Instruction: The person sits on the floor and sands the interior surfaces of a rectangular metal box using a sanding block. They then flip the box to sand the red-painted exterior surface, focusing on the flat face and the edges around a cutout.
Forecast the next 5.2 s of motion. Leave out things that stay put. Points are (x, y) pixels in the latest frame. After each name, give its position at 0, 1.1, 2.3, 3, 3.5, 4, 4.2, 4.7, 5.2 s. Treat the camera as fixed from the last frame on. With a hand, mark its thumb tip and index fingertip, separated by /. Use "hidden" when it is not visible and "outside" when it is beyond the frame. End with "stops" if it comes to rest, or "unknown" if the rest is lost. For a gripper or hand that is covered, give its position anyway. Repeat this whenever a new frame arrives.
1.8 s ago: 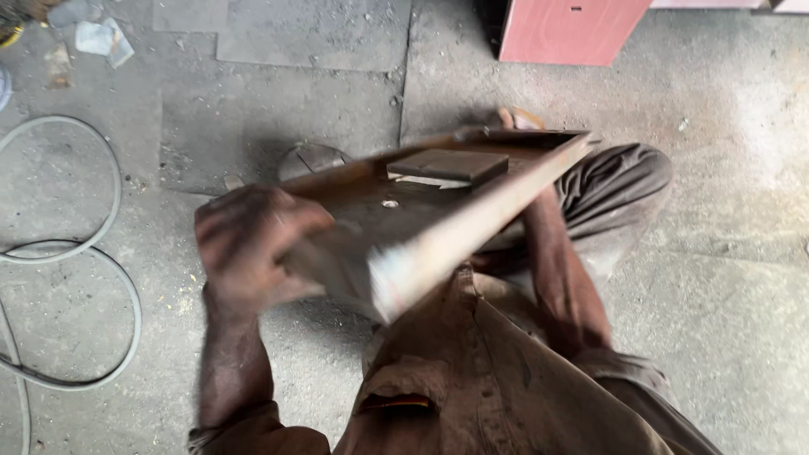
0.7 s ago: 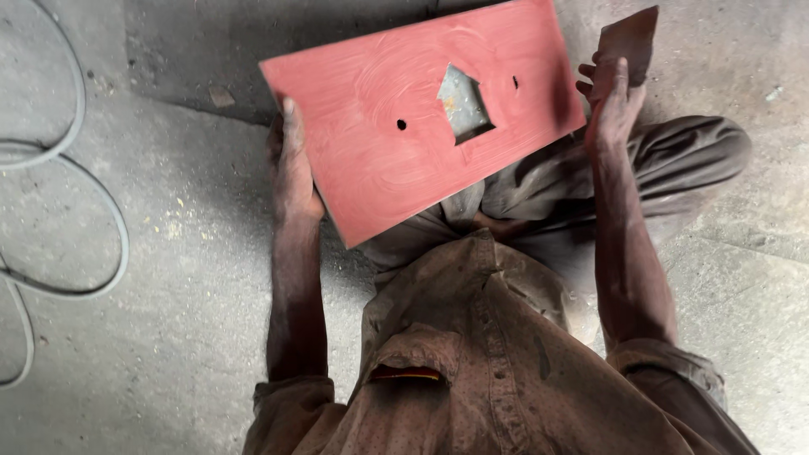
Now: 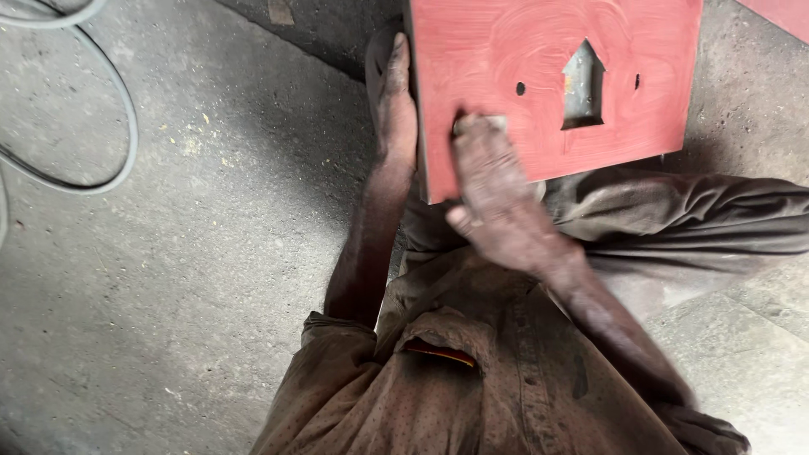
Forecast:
red metal box panel with cutout: (550, 82) (555, 82) (541, 94) (528, 100) (522, 109) (517, 110) (517, 111) (517, 113) (491, 123)
piece of sandpaper: (480, 125) hidden (552, 137) hidden hidden hidden (557, 183) (589, 156) (618, 132)
left hand: (394, 52)/(407, 38) (417, 61)/(443, 62) (397, 66)/(421, 61) (383, 65)/(410, 59) (378, 66)/(398, 59) (378, 68)/(390, 54) (385, 76)/(379, 56) (375, 74)/(381, 63) (363, 106)/(370, 84)
right hand: (461, 208)/(481, 138) (415, 202)/(420, 123) (505, 155)/(544, 95) (507, 123)/(549, 71) (505, 130)/(546, 78) (504, 104)/(544, 37) (519, 238)/(549, 185) (572, 150)/(598, 97) (574, 148)/(617, 117)

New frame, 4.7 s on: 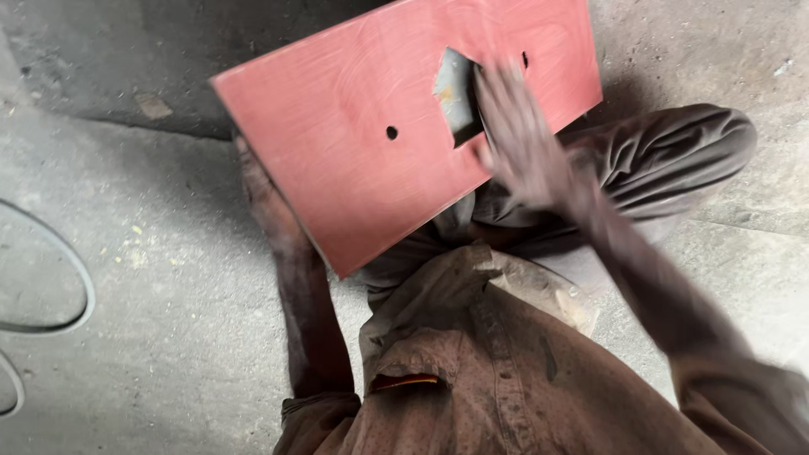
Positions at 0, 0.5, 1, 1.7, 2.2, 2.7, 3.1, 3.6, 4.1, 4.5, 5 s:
red metal box panel with cutout: (411, 120) (387, 143) (386, 142) (387, 140) (381, 143) (384, 139) (426, 117) (422, 114) (396, 139) (389, 135) (378, 137)
piece of sandpaper: (500, 133) (524, 93) (520, 54) outside hidden hidden hidden hidden hidden hidden hidden
left hand: (247, 153)/(258, 124) (246, 194)/(252, 156) (245, 200)/(252, 175) (244, 194)/(252, 163) (235, 191)/(247, 162) (230, 180)/(240, 152) (249, 167)/(267, 139) (260, 162)/(276, 131) (237, 183)/(261, 152) (229, 182)/(255, 151) (218, 181)/(246, 151)
right hand: (473, 145)/(481, 79) (487, 123)/(517, 77) (519, 85)/(560, 60) (494, 2)/outside (503, 8)/outside (506, 3)/outside (276, 168)/(241, 151) (316, 135)/(298, 94) (497, 1)/outside (508, 54)/(545, 33) (479, 149)/(508, 114)

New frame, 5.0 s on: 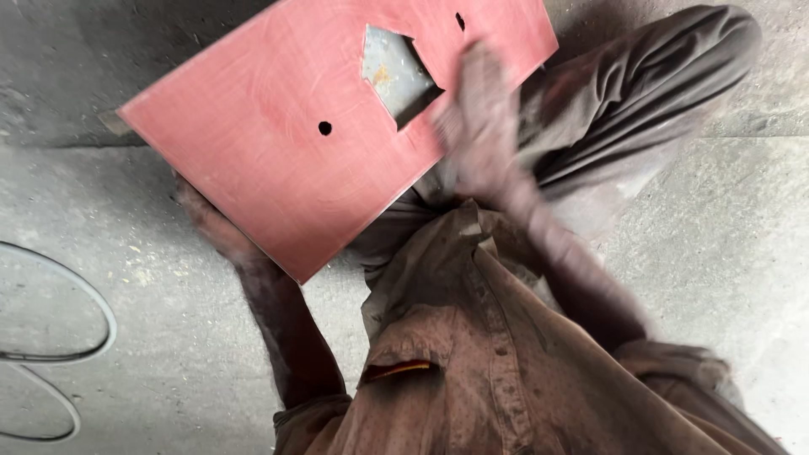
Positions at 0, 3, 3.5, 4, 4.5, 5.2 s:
red metal box panel with cutout: (344, 107) (386, 88) (403, 80) (376, 117) (370, 125) (363, 126)
left hand: (183, 184)/(208, 147) (225, 143)/(225, 98) (224, 133)/(237, 106) (191, 151)/(233, 115) (191, 166)/(221, 126) (190, 167)/(191, 122)
right hand: (451, 99)/(476, 54) (294, 104)/(289, 23) (357, 250)/(329, 176) (432, 152)/(412, 99) (441, 163)/(408, 119) (461, 137)/(443, 76)

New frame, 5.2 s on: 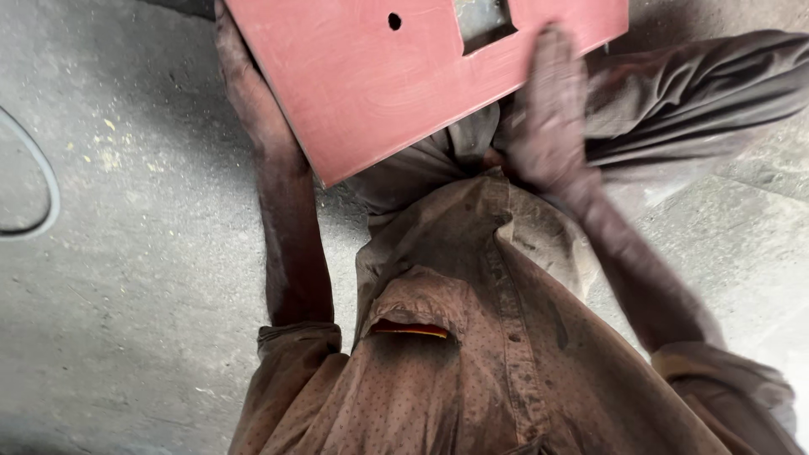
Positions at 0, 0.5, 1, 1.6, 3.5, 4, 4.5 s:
red metal box panel with cutout: (411, 63) (414, 54) (426, 40) outside (420, 38) (413, 44) (402, 48)
left hand: (219, 38)/outside (293, 31)/(233, 3) (253, 38)/(242, 5) (270, 34)/outside (233, 55)/(263, 30) (224, 66)/(254, 46) (217, 78)/(248, 63)
right hand: (506, 103)/(513, 30) (414, 46)/outside (388, 56)/outside (310, 204)/(273, 121) (478, 43)/outside (491, 41)/outside outside

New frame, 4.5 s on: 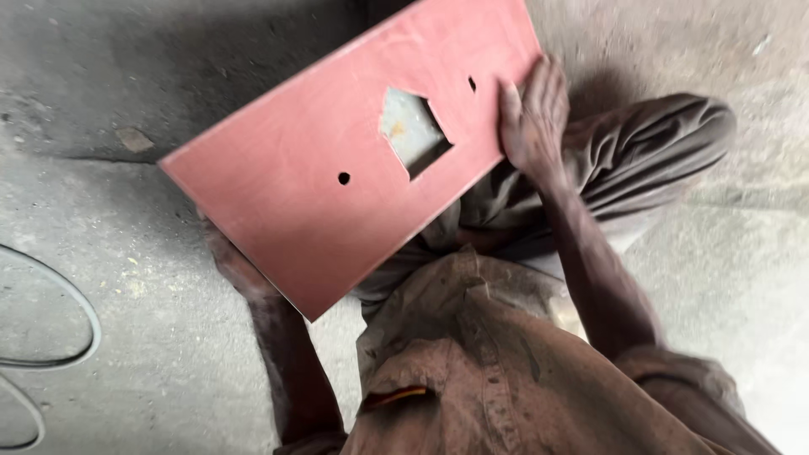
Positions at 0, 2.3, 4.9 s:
red metal box panel with cutout: (364, 152) (388, 145) (360, 149)
left hand: (209, 225)/(235, 196) (221, 191)/(259, 158) (200, 216)/(216, 177)
right hand: (496, 70)/(540, 37) (252, 207)/(238, 136) (419, 79)/(435, 24)

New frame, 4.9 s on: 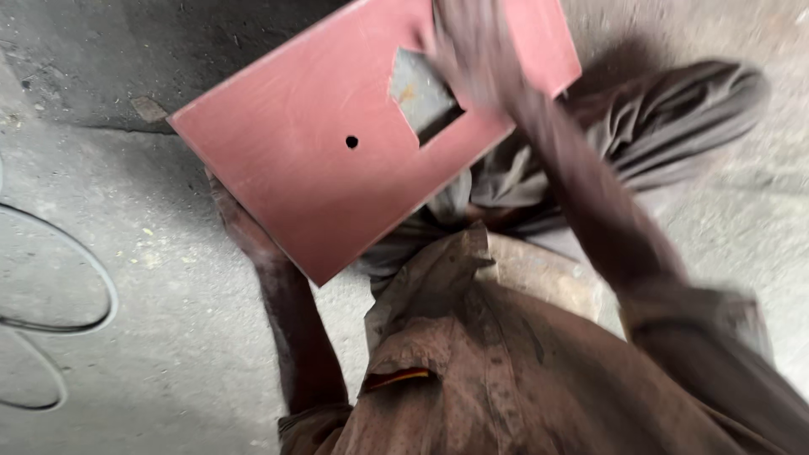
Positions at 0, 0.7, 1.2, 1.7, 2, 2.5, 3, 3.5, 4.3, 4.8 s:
red metal box panel with cutout: (373, 124) (375, 129) (376, 135) (384, 143) (382, 140) (383, 138) (380, 133) (373, 138) (375, 133) (374, 131)
piece of sandpaper: hidden (506, 139) (477, 119) (468, 131) (478, 125) (436, 145) (414, 116) (390, 105) (393, 76) (387, 74)
left hand: (215, 186)/(231, 149) (216, 180)/(230, 135) (225, 182)/(237, 127) (216, 168)/(250, 120) (215, 168)/(260, 124) (217, 172)/(244, 118) (215, 172)/(248, 123) (211, 170)/(240, 119) (207, 169)/(242, 113) (205, 176)/(242, 123)
right hand: (435, 52)/outside (500, 195)/(495, 138) (465, 180)/(453, 120) (462, 177)/(447, 125) (473, 176)/(455, 122) (462, 166)/(431, 125) (432, 165)/(414, 113) (395, 140)/(391, 88) (397, 122)/(392, 74) (393, 135)/(378, 85)

